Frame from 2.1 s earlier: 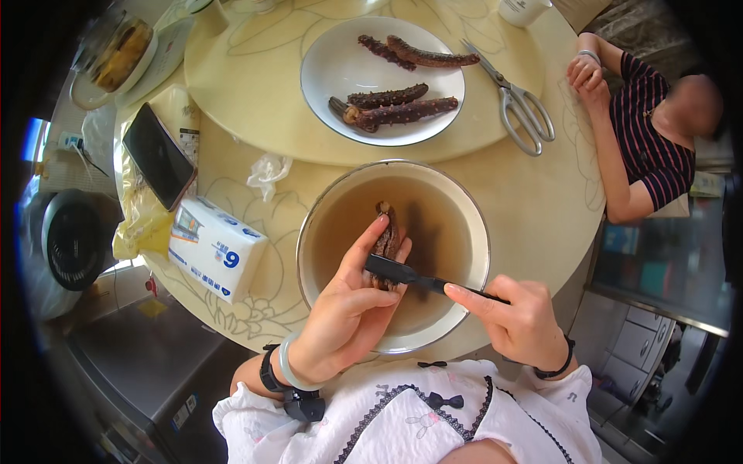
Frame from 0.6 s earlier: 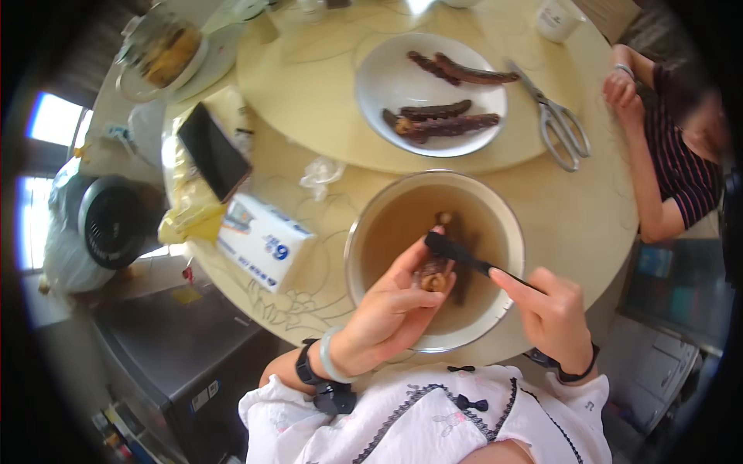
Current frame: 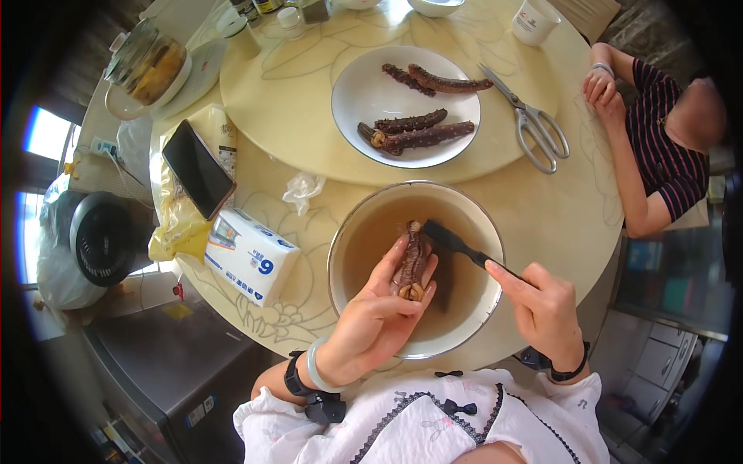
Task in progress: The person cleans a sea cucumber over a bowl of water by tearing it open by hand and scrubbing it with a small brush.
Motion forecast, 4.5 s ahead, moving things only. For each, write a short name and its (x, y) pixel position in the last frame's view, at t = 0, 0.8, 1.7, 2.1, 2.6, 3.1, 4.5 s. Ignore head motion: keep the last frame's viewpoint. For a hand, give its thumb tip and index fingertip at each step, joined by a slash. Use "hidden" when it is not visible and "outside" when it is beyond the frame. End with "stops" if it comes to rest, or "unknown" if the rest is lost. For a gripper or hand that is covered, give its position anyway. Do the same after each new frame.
dark brown sea cucumber: (411, 262) (404, 264) (410, 274) (402, 268) (404, 275) (404, 276) (412, 270)
small black brush: (476, 256) (456, 274) (457, 282) (461, 272) (463, 260) (453, 279) (453, 289)
left hand: (418, 308)/(413, 236) (389, 298)/(408, 239) (402, 275)/(422, 247) (394, 272)/(400, 236) (391, 284)/(411, 242) (405, 293)/(410, 242) (418, 301)/(405, 236)
right hand: (516, 289)/(489, 262) (500, 308)/(471, 283) (501, 310)/(473, 286) (505, 305)/(477, 274) (500, 305)/(473, 275) (500, 304)/(469, 280) (502, 307)/(471, 283)

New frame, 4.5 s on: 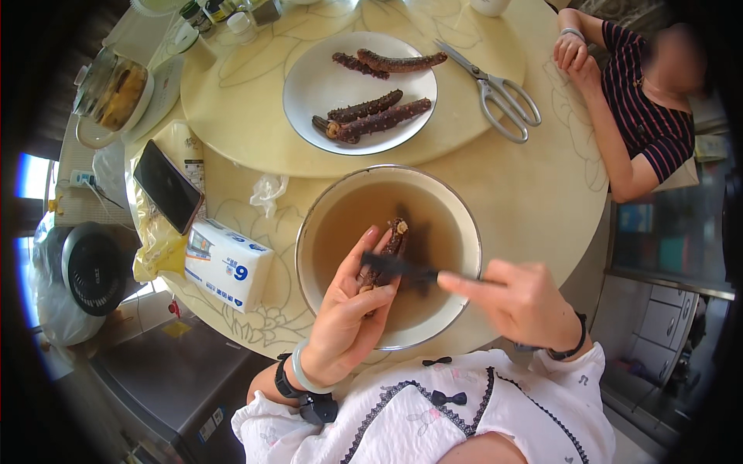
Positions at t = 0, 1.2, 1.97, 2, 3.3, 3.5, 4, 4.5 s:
small black brush: (427, 275) (422, 283) (418, 289) (415, 295) (431, 242) (417, 284) (418, 279) (431, 242)
right hand: (483, 287)/(444, 267) (482, 290)/(443, 271) (481, 295)/(438, 276) (479, 298)/(435, 280) (481, 276)/(445, 254) (474, 293)/(435, 276) (479, 286)/(440, 268) (487, 273)/(447, 251)

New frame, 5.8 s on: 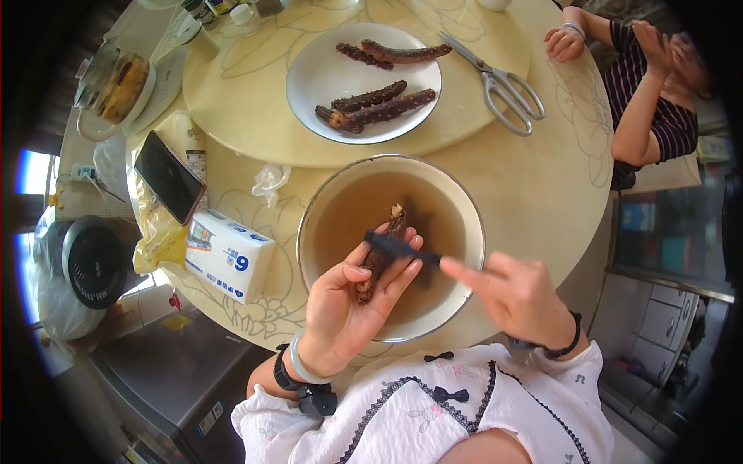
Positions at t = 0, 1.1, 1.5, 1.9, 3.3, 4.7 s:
small black brush: (430, 258) (436, 250) (447, 212) (434, 235) (426, 258) (423, 265)
left hand: (362, 273)/(390, 220) (368, 254)/(402, 235) (358, 248)/(379, 214) (374, 282)/(381, 216) (354, 271)/(382, 213) (385, 267)/(382, 218)
right hand: (484, 277)/(446, 252) (480, 277)/(453, 246) (491, 244)/(462, 213) (482, 273)/(443, 248) (478, 282)/(439, 254) (483, 278)/(441, 251)

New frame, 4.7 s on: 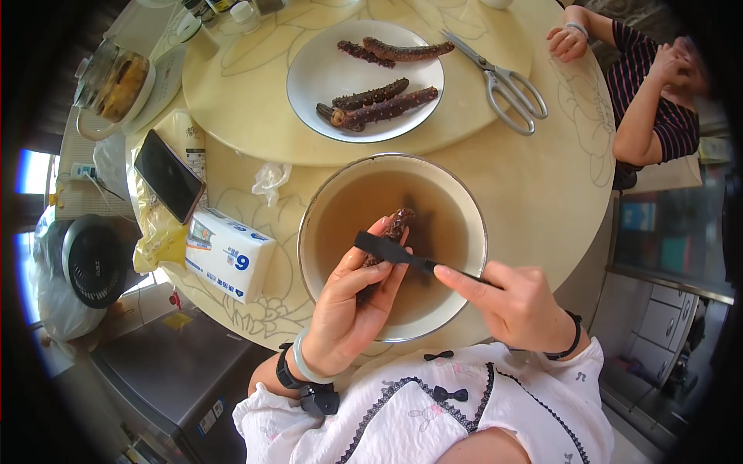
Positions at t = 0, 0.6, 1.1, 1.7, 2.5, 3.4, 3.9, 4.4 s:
dark brown sea cucumber: (382, 252) (371, 244) (372, 240) (373, 251) stops
small black brush: (425, 266) (449, 220) (419, 274) (425, 263) (422, 244) (447, 212) (432, 241) (428, 236)
left hand: (386, 267)/(383, 217) (371, 259)/(372, 208) (356, 245)/(387, 216) (360, 248)/(391, 218) stops
right hand: (485, 279)/(443, 252) (493, 254)/(463, 219) (483, 284)/(442, 257) (483, 280)/(445, 254) (478, 279)/(435, 248) (493, 251)/(457, 215) (482, 283)/(441, 253) (481, 274)/(440, 246)

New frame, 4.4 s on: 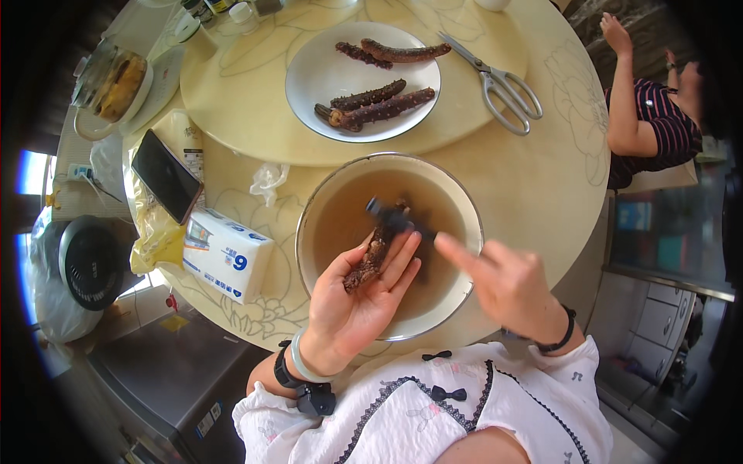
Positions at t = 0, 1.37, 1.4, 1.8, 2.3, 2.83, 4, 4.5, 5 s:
small black brush: (427, 234) (444, 216) (448, 212) (434, 235) (436, 225) (436, 226) (433, 247) (454, 217) (429, 264)
left hand: (360, 246)/(390, 217) (365, 239)/(387, 214) (364, 239)/(385, 214) (366, 269)/(392, 219) (365, 274)/(392, 220) (365, 276)/(388, 222) (370, 281)/(387, 215) (371, 278)/(382, 212) (355, 244)/(379, 209)
right hand: (479, 272)/(439, 244) (495, 251)/(457, 216) (495, 251)/(459, 214) (485, 269)/(445, 239) (482, 270)/(445, 241) (484, 259)/(448, 227) (482, 279)/(445, 248) (496, 252)/(464, 219) (476, 298)/(437, 275)

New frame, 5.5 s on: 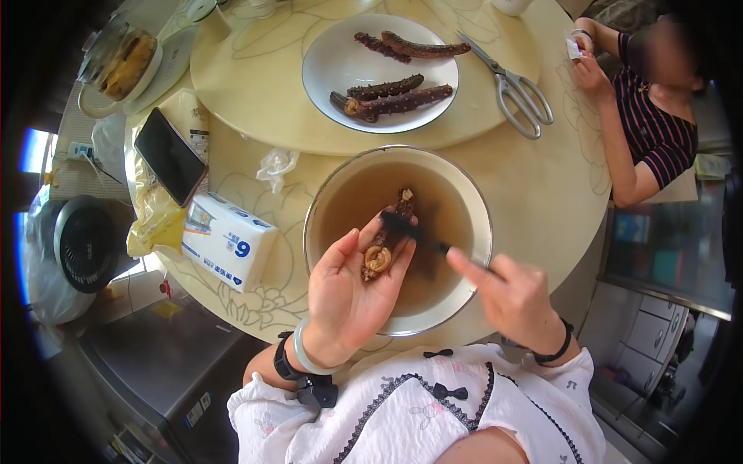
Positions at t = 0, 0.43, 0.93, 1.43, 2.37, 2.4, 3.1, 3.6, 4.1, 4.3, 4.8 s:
dark brown sea cucumber: (389, 237) (381, 234) (390, 233) (390, 231) (384, 228) (383, 228) (409, 233) (402, 216) (384, 240) (390, 240) (392, 248)
small black brush: (441, 247) (446, 250) (443, 248) (427, 273) (431, 261) (436, 249) (468, 235) (465, 230) (454, 209) (433, 249) (425, 257)
left hand: (354, 230)/(392, 203) (359, 226)/(380, 200) (366, 235)/(385, 202) (365, 235)/(387, 201) (364, 232)/(397, 204) (364, 231)/(395, 203) (397, 254)/(418, 227) (396, 233)/(405, 216) (385, 228)/(395, 204) (391, 243)/(397, 201) (395, 258)/(401, 207)
right hand: (487, 279)/(452, 252) (488, 282)/(458, 252) (487, 279)/(458, 251) (480, 300)/(438, 282) (483, 288)/(445, 264) (487, 281)/(449, 255) (513, 268)/(488, 236) (509, 266)/(481, 233) (492, 251)/(465, 216) (482, 279)/(448, 250) (481, 275)/(446, 249)

